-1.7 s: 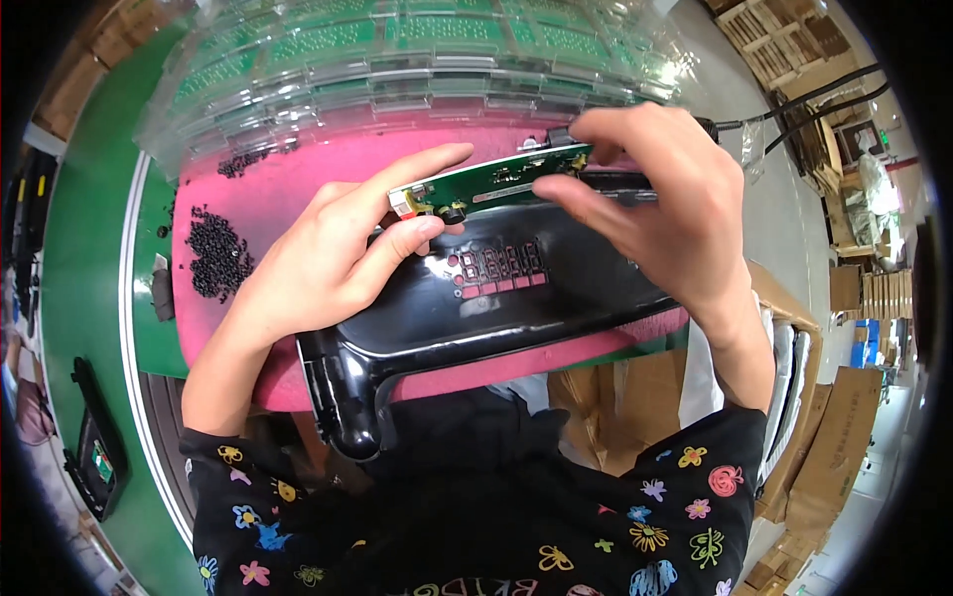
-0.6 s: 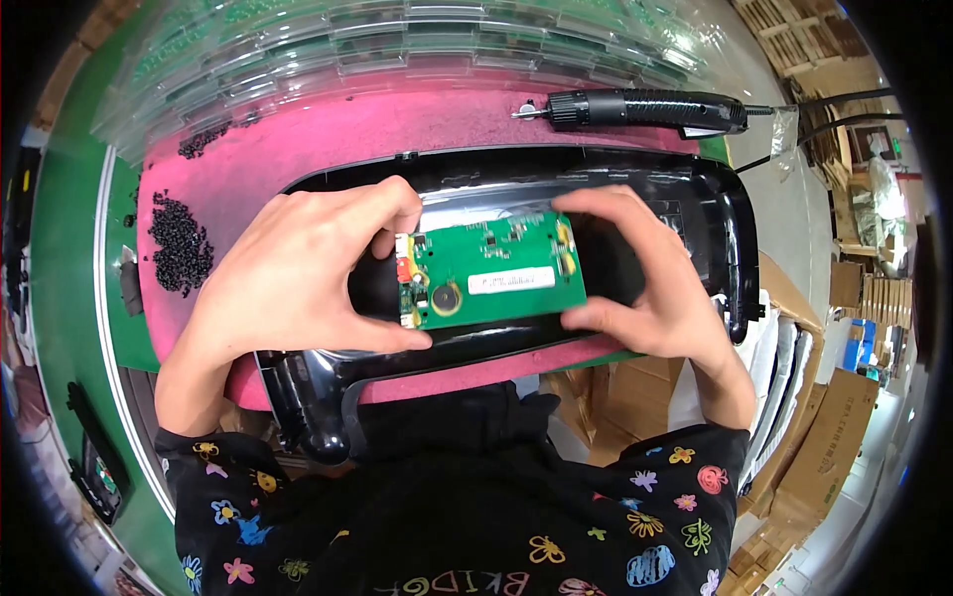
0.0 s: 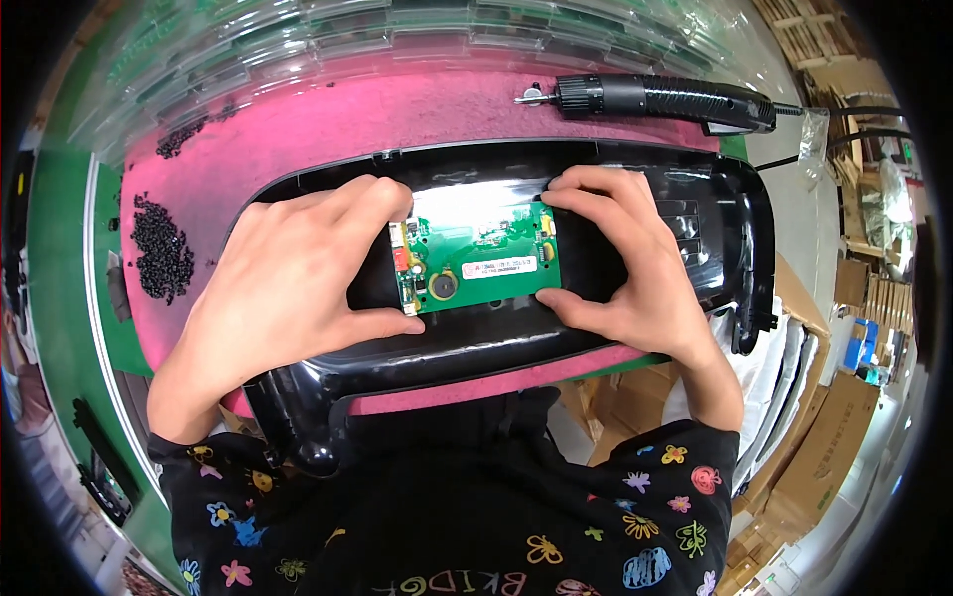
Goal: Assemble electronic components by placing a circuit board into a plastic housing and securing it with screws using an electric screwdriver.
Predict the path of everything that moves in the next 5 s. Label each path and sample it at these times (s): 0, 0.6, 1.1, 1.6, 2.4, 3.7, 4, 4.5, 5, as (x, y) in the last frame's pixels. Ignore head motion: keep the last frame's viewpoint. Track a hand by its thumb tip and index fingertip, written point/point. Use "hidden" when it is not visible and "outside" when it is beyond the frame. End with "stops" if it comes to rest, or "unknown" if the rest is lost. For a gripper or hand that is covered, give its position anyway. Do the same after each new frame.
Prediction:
green circuit board: (476, 256) (487, 254) (456, 240) stops
black electric screwdriver: (660, 98) (660, 98) (660, 98) (663, 23) (654, 134) (593, 174) (656, 190) (693, 169) (678, 127)
left hand: (397, 314)/(392, 213) (408, 318)/(403, 210) (173, 137)/(146, 140) (178, 125)/(167, 113) (383, 193)/(392, 164) (382, 215)/(380, 183) (332, 159)/(329, 140) (379, 257)/(387, 244) (384, 257)/(390, 242)
right hand: (557, 287)/(555, 199) (571, 286)/(567, 199) (753, 123)/(783, 85) (729, 33)/(790, 37) (864, 145)/(774, 21) (869, 380)/(837, 66) (916, 318)/(828, 72) (885, 222)/(755, 77) (804, 122)/(642, 30)

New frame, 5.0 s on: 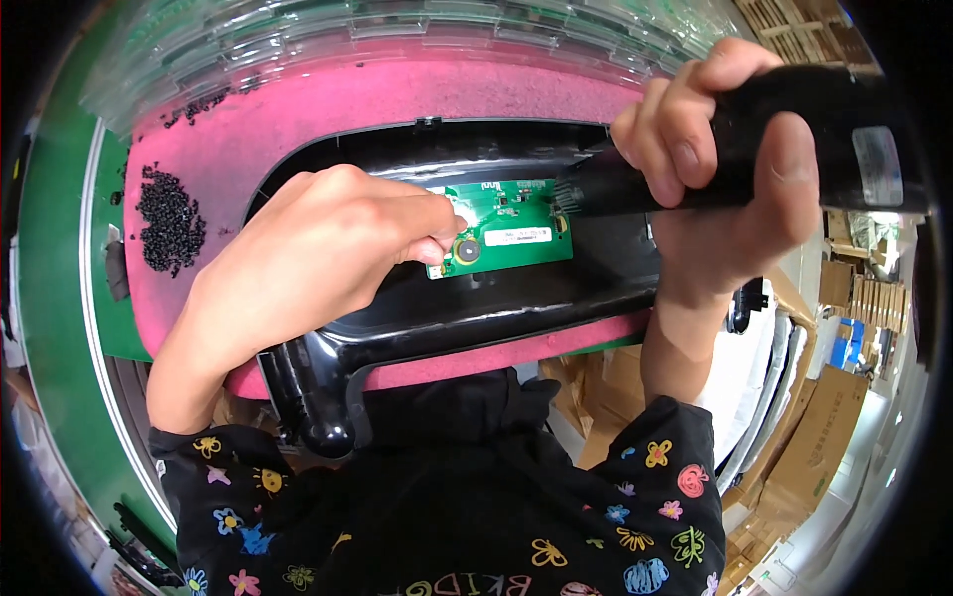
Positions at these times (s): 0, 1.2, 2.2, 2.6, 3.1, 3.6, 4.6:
black electric screwdriver: (737, 152) (641, 227) (679, 174) (694, 265) (672, 266) (647, 298) (643, 318)
left hand: (424, 248)/(433, 233) (430, 151)/(400, 149) (415, 212)/(409, 196) (444, 243)/(445, 218) (436, 266)/(437, 238) (427, 190)/(431, 168) (443, 272)/(428, 231)
right hand: (819, 155)/(708, 69) (829, 362)/(741, 147) (853, 217)/(673, 57) (899, 398)/(890, 252) (890, 389)/(860, 202) (627, 588)/(562, 262) (835, 502)/(861, 330)

